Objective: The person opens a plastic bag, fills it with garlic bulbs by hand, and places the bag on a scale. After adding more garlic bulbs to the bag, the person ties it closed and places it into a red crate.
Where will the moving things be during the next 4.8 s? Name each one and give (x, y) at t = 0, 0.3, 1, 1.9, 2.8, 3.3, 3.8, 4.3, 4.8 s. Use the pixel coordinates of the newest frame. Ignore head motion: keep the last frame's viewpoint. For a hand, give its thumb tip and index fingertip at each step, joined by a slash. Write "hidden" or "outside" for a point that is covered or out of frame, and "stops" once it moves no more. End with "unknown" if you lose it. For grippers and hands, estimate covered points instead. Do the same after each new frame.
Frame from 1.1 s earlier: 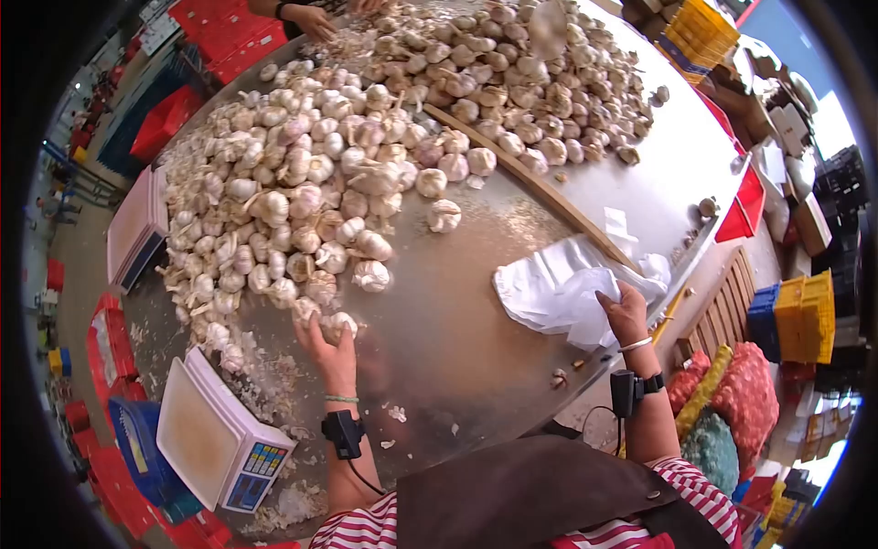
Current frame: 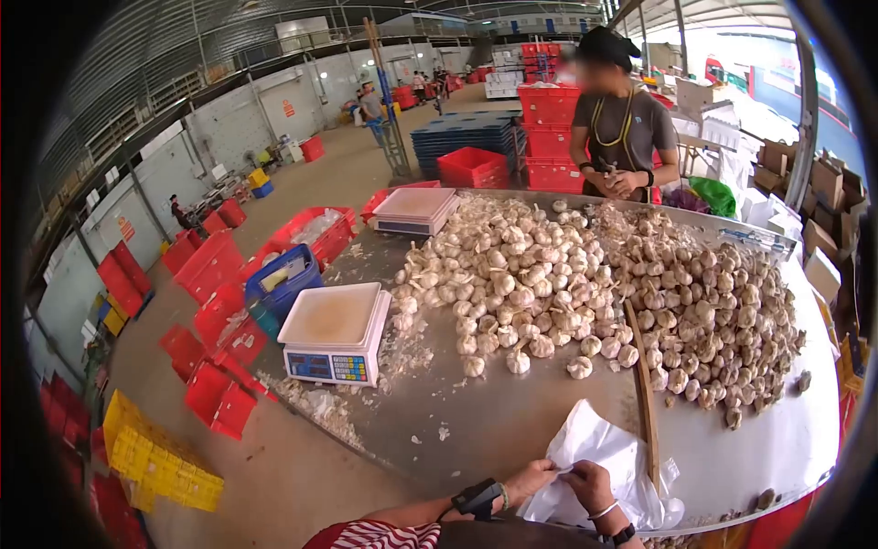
translucent white plastic bag: (593, 464) (585, 466) (614, 462) (703, 475) (387, 469) (354, 417) (370, 417) (384, 409) (369, 420)
left hand: (561, 471)/(564, 473) (546, 470)/(548, 470) (567, 451)/(570, 430) (600, 462)/(623, 461) (375, 450)/(391, 444) (333, 392)/(341, 387) (346, 379)/(358, 379) (360, 382)/(372, 381) (356, 374)/(368, 378)
right hand: (563, 477)/(569, 471) (607, 455)/(607, 458) (653, 462)/(650, 458) (678, 513)/(678, 512) (415, 453)/(409, 445) (402, 414)/(406, 414) (434, 417)/(437, 414) (440, 407)/(445, 401) (408, 427)/(402, 432)

